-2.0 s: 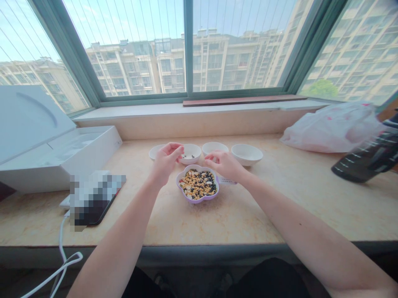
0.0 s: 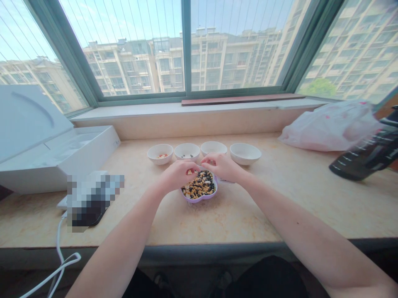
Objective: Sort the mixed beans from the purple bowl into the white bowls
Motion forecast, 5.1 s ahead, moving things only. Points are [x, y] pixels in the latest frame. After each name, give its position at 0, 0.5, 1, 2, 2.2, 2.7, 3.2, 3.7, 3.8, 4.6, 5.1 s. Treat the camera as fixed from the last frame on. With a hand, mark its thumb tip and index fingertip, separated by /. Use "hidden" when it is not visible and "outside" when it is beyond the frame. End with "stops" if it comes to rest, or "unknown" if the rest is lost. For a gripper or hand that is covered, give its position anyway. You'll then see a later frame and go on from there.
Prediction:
small dark bean: hidden hidden hidden [218, 140] [218, 140] [206, 152] [200, 157] hidden hidden hidden hidden
left hand: [194, 174]/[199, 175] [194, 182]/[201, 185] [194, 181]/[196, 186] [188, 166]/[190, 170] [187, 165]/[189, 168] [188, 162]/[191, 160] [198, 164]/[201, 156] [200, 163]/[201, 164] [198, 163]/[199, 164] [186, 153]/[187, 152] [185, 162]/[189, 160]
right hand: [204, 165]/[202, 168] [205, 174]/[200, 177] [202, 184]/[198, 187] [216, 137]/[217, 152] [218, 137]/[218, 150] [203, 154]/[205, 155] [198, 160]/[199, 161] [196, 161]/[200, 170] [198, 158]/[201, 168] [200, 168]/[202, 173] [204, 183]/[199, 184]

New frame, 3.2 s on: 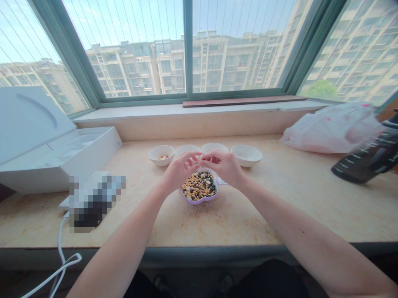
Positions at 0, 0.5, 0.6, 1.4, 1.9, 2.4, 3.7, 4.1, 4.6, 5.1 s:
small dark bean: hidden hidden hidden hidden hidden hidden [216, 142] [212, 146] [200, 159] [193, 155]
left hand: [199, 165]/[202, 157] [201, 165]/[202, 166] [199, 164]/[201, 165] [187, 155]/[188, 154] [186, 163]/[190, 161] [191, 169]/[195, 170] [192, 165]/[195, 165] [192, 165]/[196, 166] [194, 166]/[198, 165] [202, 165]/[203, 167]
right hand: [199, 162]/[200, 163] [198, 163]/[201, 171] [199, 159]/[202, 170] [201, 169]/[202, 174] [205, 184]/[200, 186] [205, 185]/[201, 187] [218, 143]/[216, 143] [211, 149]/[211, 149] [199, 163]/[198, 163] [199, 166]/[196, 168]

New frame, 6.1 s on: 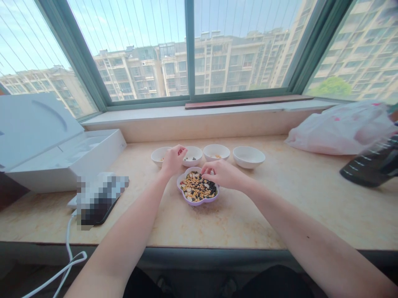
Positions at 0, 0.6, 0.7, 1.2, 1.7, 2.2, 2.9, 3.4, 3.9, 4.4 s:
yellow soybean: hidden hidden hidden hidden hidden [200, 174] [204, 162] [215, 147] [219, 143] [221, 151]
left hand: [186, 150]/[187, 153] [187, 159]/[190, 158] [188, 162]/[191, 161] [192, 166]/[197, 167] [192, 166]/[197, 166] [192, 165]/[196, 165] [192, 167]/[197, 168] stops
right hand: [204, 177]/[202, 178] [208, 188]/[206, 192] [208, 193]/[207, 196] [208, 192]/[212, 198] [202, 188]/[206, 191] [198, 176]/[206, 180] [203, 161]/[207, 163] [213, 145]/[211, 156] [216, 143]/[215, 152] [222, 152]/[219, 153]

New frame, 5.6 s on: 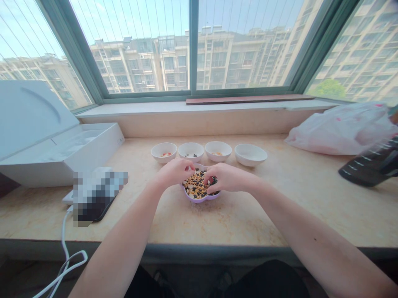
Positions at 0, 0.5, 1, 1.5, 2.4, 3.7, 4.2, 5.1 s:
small dark bean: hidden hidden hidden hidden [157, 134] [200, 163] [192, 155] hidden
left hand: [192, 173]/[194, 175] [193, 183]/[193, 187] [196, 183]/[198, 188] [199, 168]/[200, 171] [156, 133]/[162, 136] [199, 166]/[199, 167] [192, 156]/[193, 158] [193, 163]/[197, 162]
right hand: [208, 192]/[206, 189] [208, 190]/[207, 191] [207, 188]/[206, 189] [203, 179]/[206, 182] [205, 176]/[206, 181] [204, 176]/[204, 181] [204, 176]/[205, 181] [207, 183]/[203, 188]

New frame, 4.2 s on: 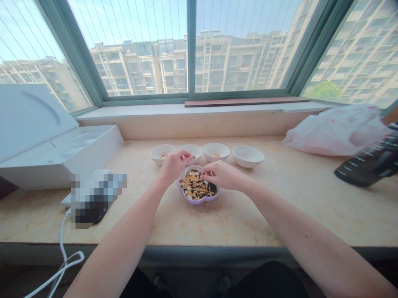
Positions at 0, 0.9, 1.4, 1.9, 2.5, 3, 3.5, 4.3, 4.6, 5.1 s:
small dark bean: hidden hidden hidden [207, 158] [224, 141] [202, 162] hidden hidden hidden hidden
left hand: [191, 158]/[192, 159] [192, 164]/[196, 163] [193, 166]/[198, 165] [189, 163]/[193, 162] [189, 165]/[192, 166] [192, 163]/[195, 164] [204, 165]/[209, 161] [191, 152]/[193, 152] [188, 153]/[189, 155] [186, 155]/[190, 152]
right hand: [202, 178]/[203, 182] [206, 185]/[202, 189] [203, 183]/[203, 187] [204, 158]/[206, 164] [223, 139]/[220, 149] [201, 163]/[204, 164] [199, 163]/[199, 167] [203, 168]/[204, 172] [204, 183]/[198, 184] [202, 185]/[197, 187]

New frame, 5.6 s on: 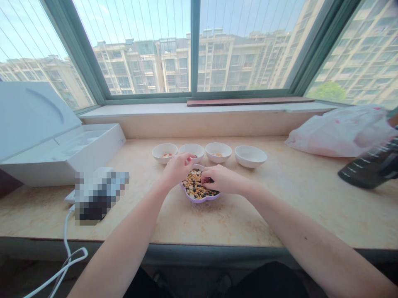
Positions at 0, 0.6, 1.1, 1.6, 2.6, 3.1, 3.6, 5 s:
yellow soybean: hidden [208, 155] [226, 140] [217, 146] [222, 150] hidden hidden hidden
left hand: [191, 162]/[196, 160] [194, 165]/[199, 166] [196, 169]/[201, 171] [196, 169]/[201, 172] [200, 182]/[204, 182] [200, 189]/[203, 189] [201, 187]/[204, 190] [180, 141]/[181, 145]
right hand: [206, 185]/[207, 190] [207, 159]/[213, 169] [223, 140]/[230, 148] [214, 145]/[215, 154] [222, 150]/[220, 153] [221, 153]/[218, 153] [214, 157]/[212, 158] [208, 162]/[207, 167]

